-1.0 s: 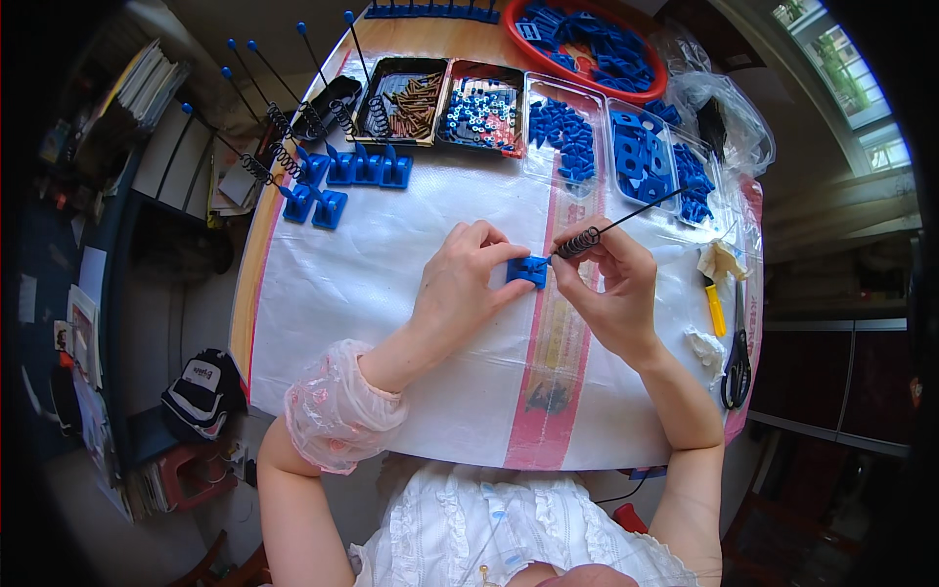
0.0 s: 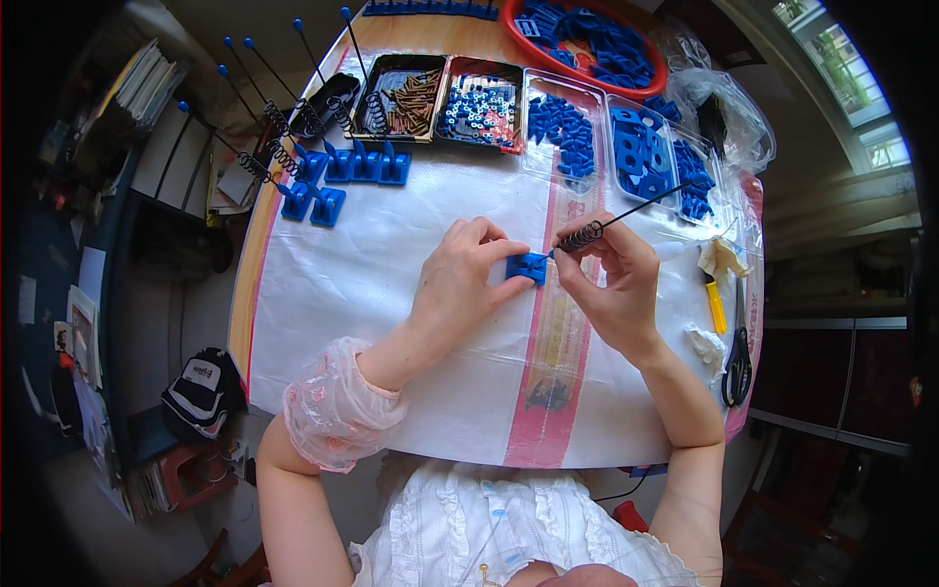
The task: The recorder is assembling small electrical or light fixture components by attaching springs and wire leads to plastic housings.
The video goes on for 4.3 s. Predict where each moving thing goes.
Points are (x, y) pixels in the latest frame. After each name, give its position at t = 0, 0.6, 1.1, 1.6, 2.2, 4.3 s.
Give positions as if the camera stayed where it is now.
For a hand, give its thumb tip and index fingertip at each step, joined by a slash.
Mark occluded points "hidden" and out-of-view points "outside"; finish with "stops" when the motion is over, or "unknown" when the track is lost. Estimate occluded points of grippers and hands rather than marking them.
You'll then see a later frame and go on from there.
black spring rod with blue tip: (609, 223) (609, 222) (608, 226) (606, 225) (607, 223) (588, 225)

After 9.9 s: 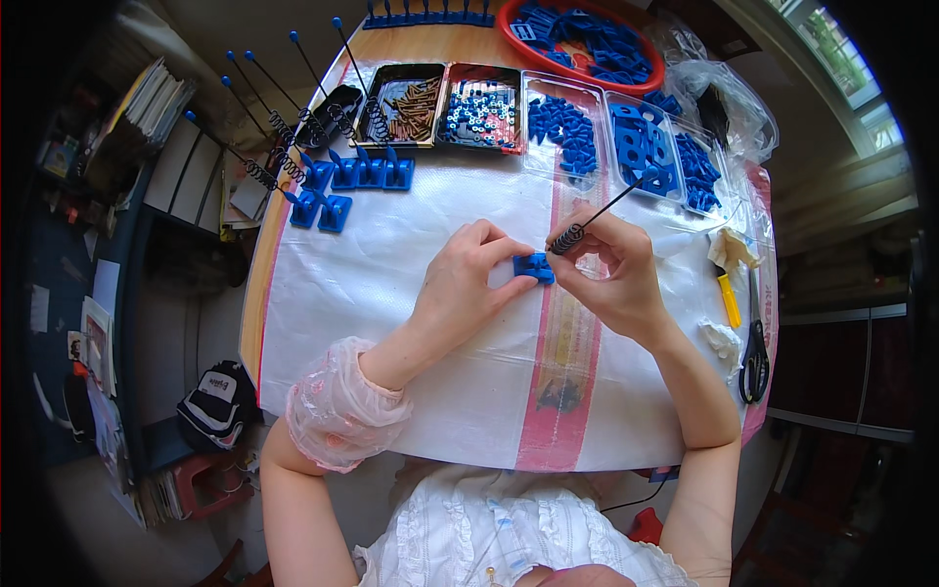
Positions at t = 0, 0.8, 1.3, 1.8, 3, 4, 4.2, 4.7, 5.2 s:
left hand: (525, 281)/(526, 252) (524, 280)/(525, 252) (525, 280)/(524, 252) (524, 282)/(524, 252) (523, 282)/(523, 251) (520, 288)/(502, 260) (519, 285)/(503, 267) (517, 286)/(503, 275) (517, 286)/(501, 275)

